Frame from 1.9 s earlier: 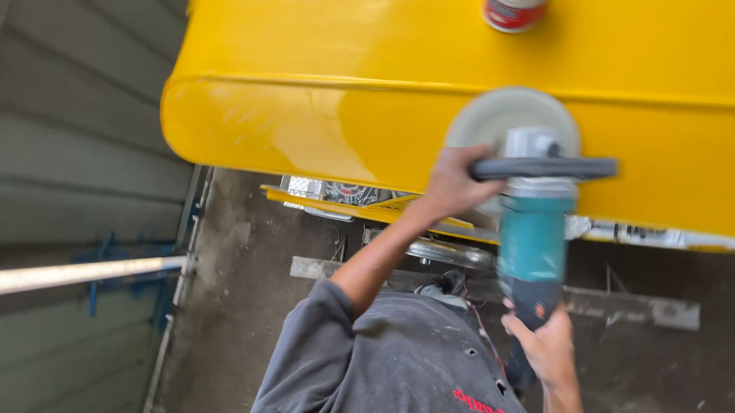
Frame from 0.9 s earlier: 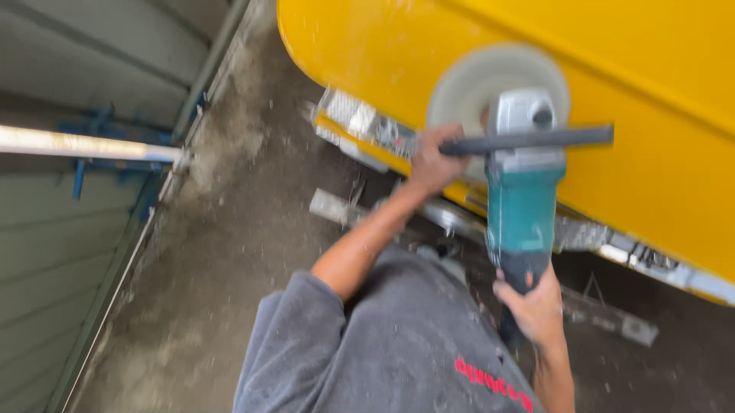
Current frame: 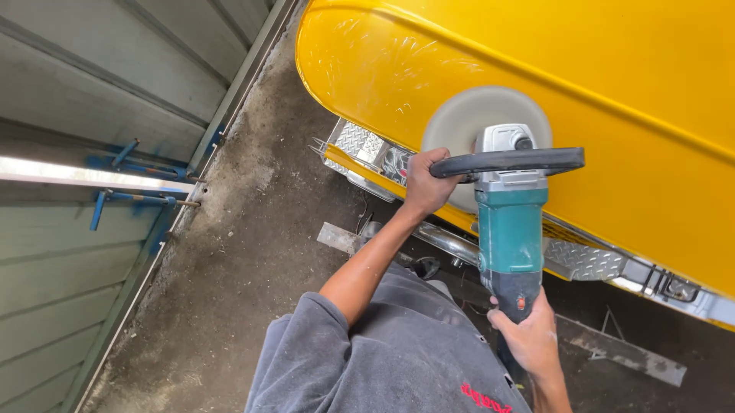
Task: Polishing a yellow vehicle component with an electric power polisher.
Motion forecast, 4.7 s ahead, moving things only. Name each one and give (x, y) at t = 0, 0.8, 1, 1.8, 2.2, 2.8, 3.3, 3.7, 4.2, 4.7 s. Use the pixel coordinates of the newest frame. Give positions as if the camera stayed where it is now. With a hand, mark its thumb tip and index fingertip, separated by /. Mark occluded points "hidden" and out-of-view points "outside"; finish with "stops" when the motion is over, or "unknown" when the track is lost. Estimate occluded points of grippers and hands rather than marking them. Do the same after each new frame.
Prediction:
teal electric polisher with round pad: (510, 212) (504, 225) (526, 240) (376, 180) (285, 134) (386, 107) (495, 165) (420, 120) (304, 62) (354, 126)
left hand: (462, 169)/(445, 172) (451, 169)/(446, 164) (468, 180)/(471, 182) (328, 144)/(317, 149) (231, 105)/(231, 109) (339, 46)/(333, 58) (461, 86)/(455, 88) (372, 60)/(367, 71) (250, 31)/(249, 35) (303, 80)/(298, 85)
right hand: (492, 308)/(508, 279) (496, 338)/(532, 294) (511, 354)/(551, 316) (378, 275)/(396, 242) (304, 231)/(329, 186) (370, 221)/(389, 196) (476, 281)/(482, 258) (413, 235)/(427, 210) (315, 166)/(356, 143) (350, 236)/(386, 191)

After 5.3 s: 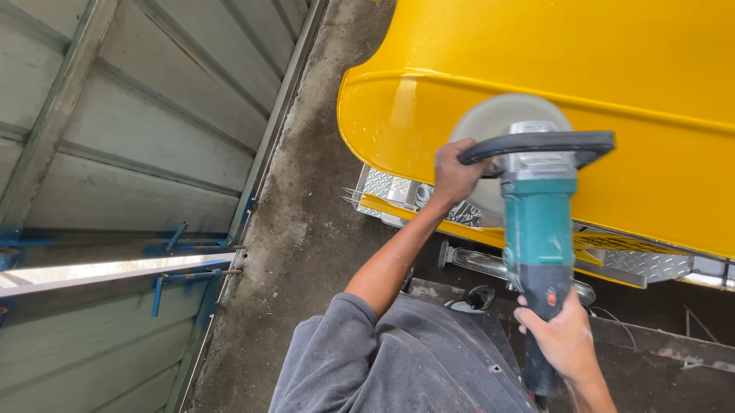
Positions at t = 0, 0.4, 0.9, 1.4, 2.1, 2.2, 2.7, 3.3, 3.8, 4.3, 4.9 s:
teal electric polisher with round pad: (537, 206) (412, 164) (412, 169) (547, 206) (561, 208) (549, 197) (513, 185) (605, 230) (522, 183) (499, 193) (599, 238)
left hand: (491, 157)/(482, 158) (356, 137)/(356, 140) (364, 146)/(361, 149) (509, 166)/(497, 154) unknown
right hand: (519, 310)/(536, 286) (429, 255)/(456, 207) (426, 254)/(457, 213) (508, 279)/(521, 264) (498, 293)/(509, 278) (485, 280)/(500, 266) (453, 250)/(490, 237) (519, 277)/(543, 267) (481, 243)/(521, 227) (461, 247)/(497, 234) (518, 268)/(539, 262)

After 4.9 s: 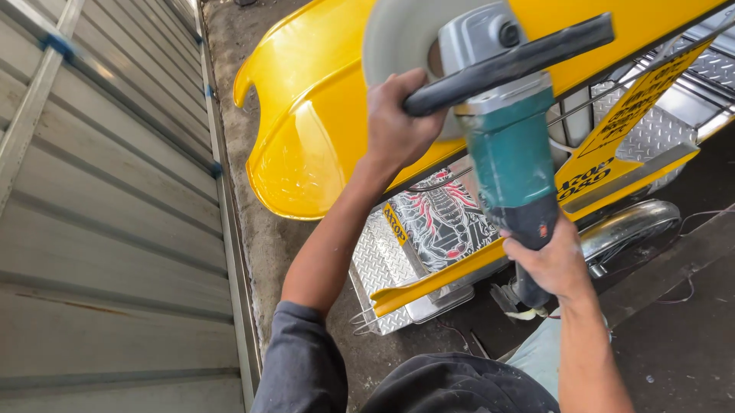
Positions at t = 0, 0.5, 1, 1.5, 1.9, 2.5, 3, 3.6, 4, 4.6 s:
teal electric polisher with round pad: (509, 134) (451, 176) (363, 197) (426, 161) (524, 148) (329, 170) (289, 145) (401, 152) (416, 150) (400, 207)
left hand: (444, 98)/(421, 99) (384, 156)/(361, 166) (280, 193)/(281, 195) (339, 120)/(328, 118) (477, 70)/(462, 54) unknown
right hand: (506, 241)/(513, 217) (470, 273)/(481, 238) (418, 295)/(431, 234) (459, 279)/(466, 243) (509, 276)/(511, 257) (364, 276)/(368, 249) (333, 250)/(358, 196) (392, 260)/(408, 236) (403, 256)/(414, 235) (393, 288)/(437, 256)

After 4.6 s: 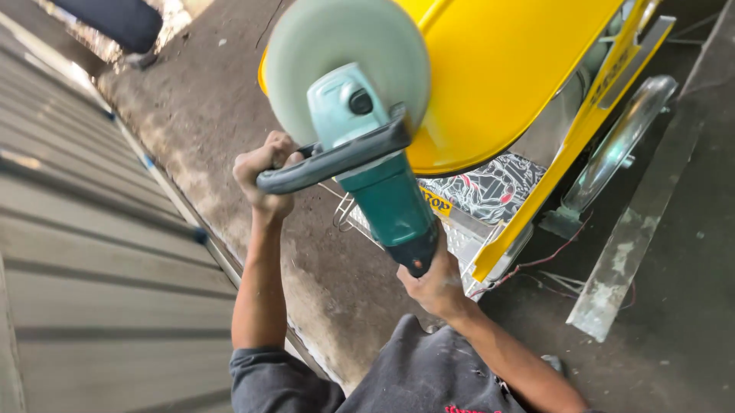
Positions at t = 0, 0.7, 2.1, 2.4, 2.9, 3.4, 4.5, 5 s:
teal electric polisher with round pad: (377, 181) (397, 211) (437, 147) (358, 196) (267, 196) (260, 162) (251, 180) (348, 132)
left hand: (300, 154)/(278, 177) (318, 193)/(300, 214) unknown
right hand: (404, 263)/(434, 217) (417, 280)/(452, 229) (443, 262)/(445, 231) (387, 282)/(401, 238) (333, 275)/(346, 218) (320, 248)/(336, 193) (320, 264)/(334, 207) (404, 235)/(403, 221)

